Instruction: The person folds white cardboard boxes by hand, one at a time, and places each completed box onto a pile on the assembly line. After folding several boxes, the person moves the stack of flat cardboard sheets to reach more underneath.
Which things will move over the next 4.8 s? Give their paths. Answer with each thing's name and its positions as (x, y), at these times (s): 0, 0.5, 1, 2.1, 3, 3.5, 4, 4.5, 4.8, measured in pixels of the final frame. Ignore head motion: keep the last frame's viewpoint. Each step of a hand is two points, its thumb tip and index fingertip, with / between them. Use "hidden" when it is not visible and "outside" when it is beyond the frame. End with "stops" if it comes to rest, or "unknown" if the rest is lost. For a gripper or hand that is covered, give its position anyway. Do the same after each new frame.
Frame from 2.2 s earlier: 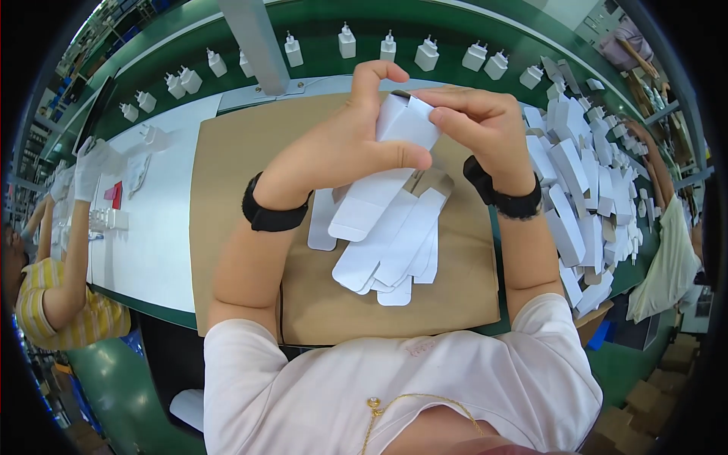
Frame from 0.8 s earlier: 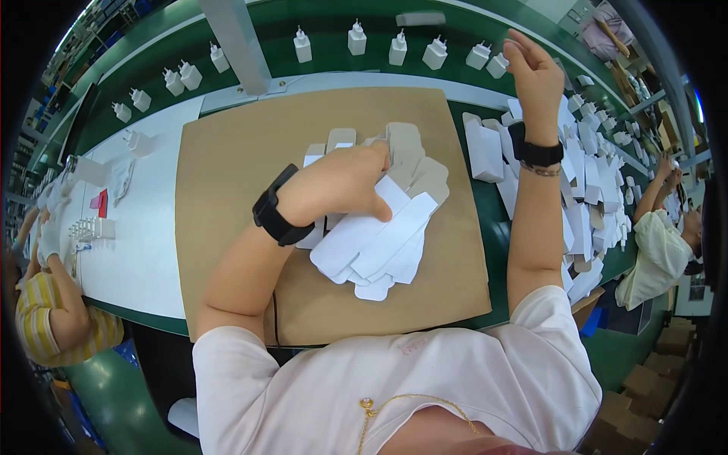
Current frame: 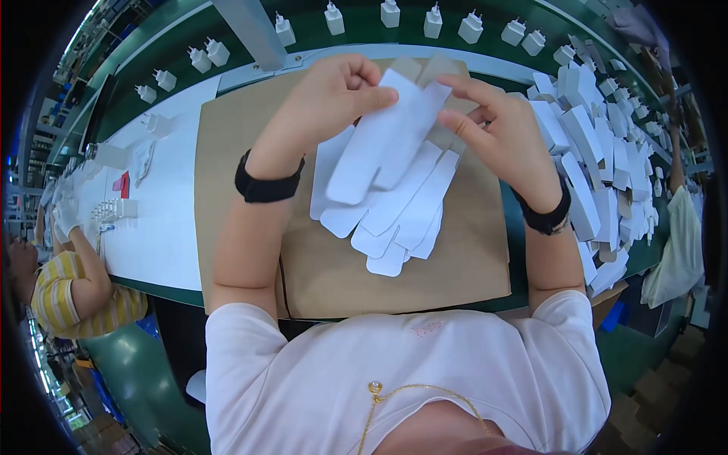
white cardboard box: (387, 134) (419, 152) (536, 205) (449, 159) (571, 23) (576, 47) stops
white cardboard box: hidden hidden hidden hidden (376, 193) (409, 156) (425, 133) (426, 166) (419, 168)
left hand: (391, 101)/(376, 94) (421, 142)/(381, 107) (503, 233)/(439, 98) (464, 159)/(415, 58) (404, 178)/(366, 119) (421, 141)/(402, 117) (458, 161)/(421, 100) (432, 119)/(410, 84) (440, 122)/(402, 80)
right hand: (447, 119)/(444, 83) (425, 145)/(461, 134) (460, 172)/(508, 149) (486, 102)/(456, 71) (600, 22)/(609, 0) (475, 125)/(468, 76) (447, 130)/(473, 135) (470, 117)/(445, 104) (485, 120)/(463, 92)

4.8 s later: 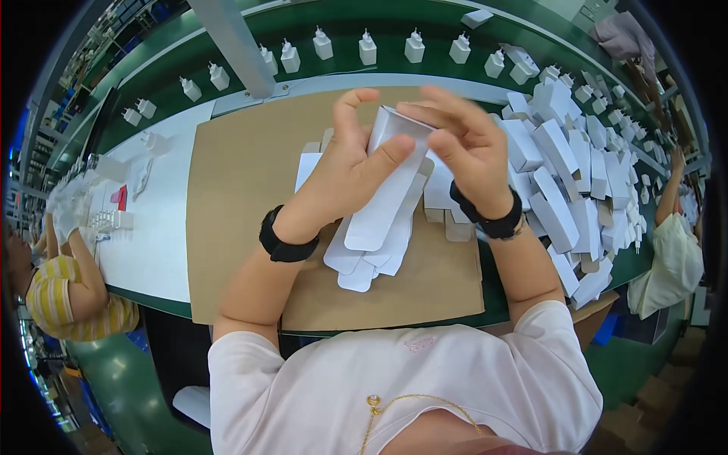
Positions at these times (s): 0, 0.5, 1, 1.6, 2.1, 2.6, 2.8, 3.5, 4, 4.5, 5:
white cardboard box: hidden hidden (371, 216) (366, 185) (407, 137) (399, 145) (398, 172) (376, 192) (373, 185) (608, 95) hidden
white cardboard box: hidden hidden hidden hidden hidden hidden hidden hidden hidden (361, 216) (347, 204)
left hand: (404, 136)/(376, 103) (418, 150)/(377, 94) (379, 201)/(358, 156) (364, 176)/(352, 156) (419, 173)/(381, 98) (426, 168)/(370, 90) (414, 152)/(369, 100) (402, 169)/(369, 104) (405, 161)/(364, 94) (374, 181)/(354, 127) (355, 212)/(335, 181)
right hand: (439, 131)/(422, 109) (421, 142)/(405, 112) (597, 55)/(604, 47) (420, 143)/(416, 119) (407, 154)/(420, 138) (429, 126)/(435, 111) (425, 128)/(408, 123) (418, 145)/(396, 119) (415, 153)/(389, 125) (621, 124)/(635, 101) (510, 207)/(512, 184)

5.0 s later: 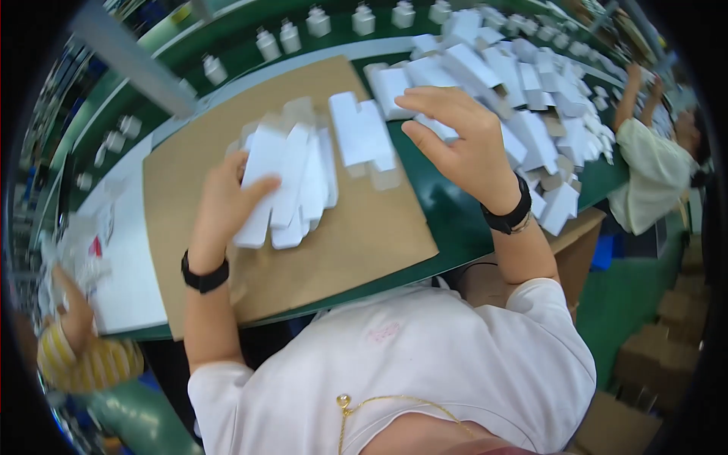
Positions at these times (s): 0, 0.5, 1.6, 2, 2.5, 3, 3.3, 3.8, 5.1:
white cardboard box: (273, 176) (325, 168) (341, 249) (341, 245) (394, 170) hidden hidden hidden hidden
white cardboard box: hidden hidden hidden hidden hidden (298, 172) (300, 164) (336, 154) (343, 212)
left hand: (279, 180)/(260, 160) (334, 196)/(314, 199) (367, 245)/(323, 189) (368, 243)/(334, 191) (345, 218)/(298, 172) (296, 184)/(256, 161) (289, 166)/(265, 155) (343, 174)/(320, 168) (368, 207)/(324, 149)
right hand: (415, 126)/(404, 100) (338, 183)/(337, 139) (380, 204)/(342, 168) (366, 201)/(346, 182) (428, 171)/(426, 117) (456, 118)/(453, 92) (362, 172)/(350, 130) (343, 164)/(346, 138) (374, 164)/(355, 147)

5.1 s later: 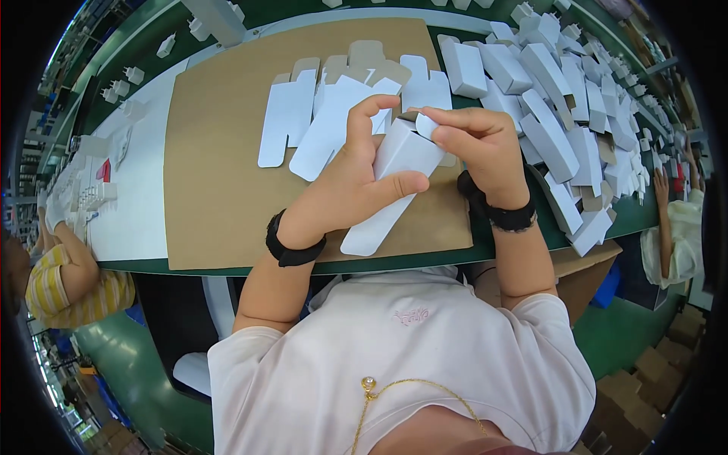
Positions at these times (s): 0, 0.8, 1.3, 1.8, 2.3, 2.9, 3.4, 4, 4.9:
white cardboard box: hidden (355, 112) (385, 94) (400, 123) (389, 165) (384, 166) hidden hidden hidden
white cardboard box: hidden hidden hidden hidden hidden hidden (348, 106) (391, 104) (385, 163)
left hand: (427, 180)/(387, 104) (347, 132)/(310, 103) (381, 129)/(362, 127) (406, 161)/(375, 94) (393, 132)/(373, 101) (417, 153)/(388, 101) (358, 133)/(317, 101) (388, 142)/(361, 136) (397, 133)/(372, 94)
right hand: (440, 135)/(423, 112) (609, 98)/(624, 84) (398, 122)/(400, 67) (402, 154)/(429, 135) (409, 124)/(401, 105) (429, 135)/(409, 109) (588, 74)/(598, 63) (415, 115)/(417, 66) (413, 130)/(407, 98)

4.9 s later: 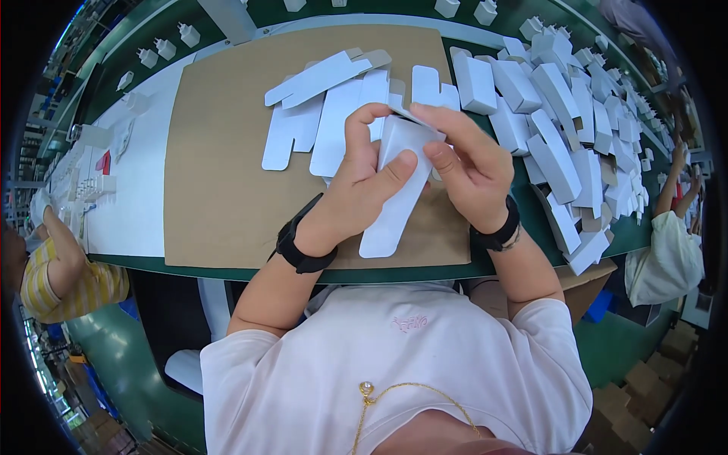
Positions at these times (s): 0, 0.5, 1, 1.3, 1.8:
white cardboard box: (398, 180) (400, 184) (476, 119) (512, 133) (568, 160)
white cardboard box: (322, 77) (322, 77) (322, 77) (336, 74) (436, 88)
left hand: (413, 152)/(389, 109) (424, 186)/(402, 120) (375, 123)/(343, 80) (335, 86)/(318, 58) (401, 124)/(407, 121)
right hand: (428, 149)/(425, 117) (448, 145)/(428, 119) (522, 119)/(537, 86) (608, 99)/(621, 87) (463, 116)/(471, 69)

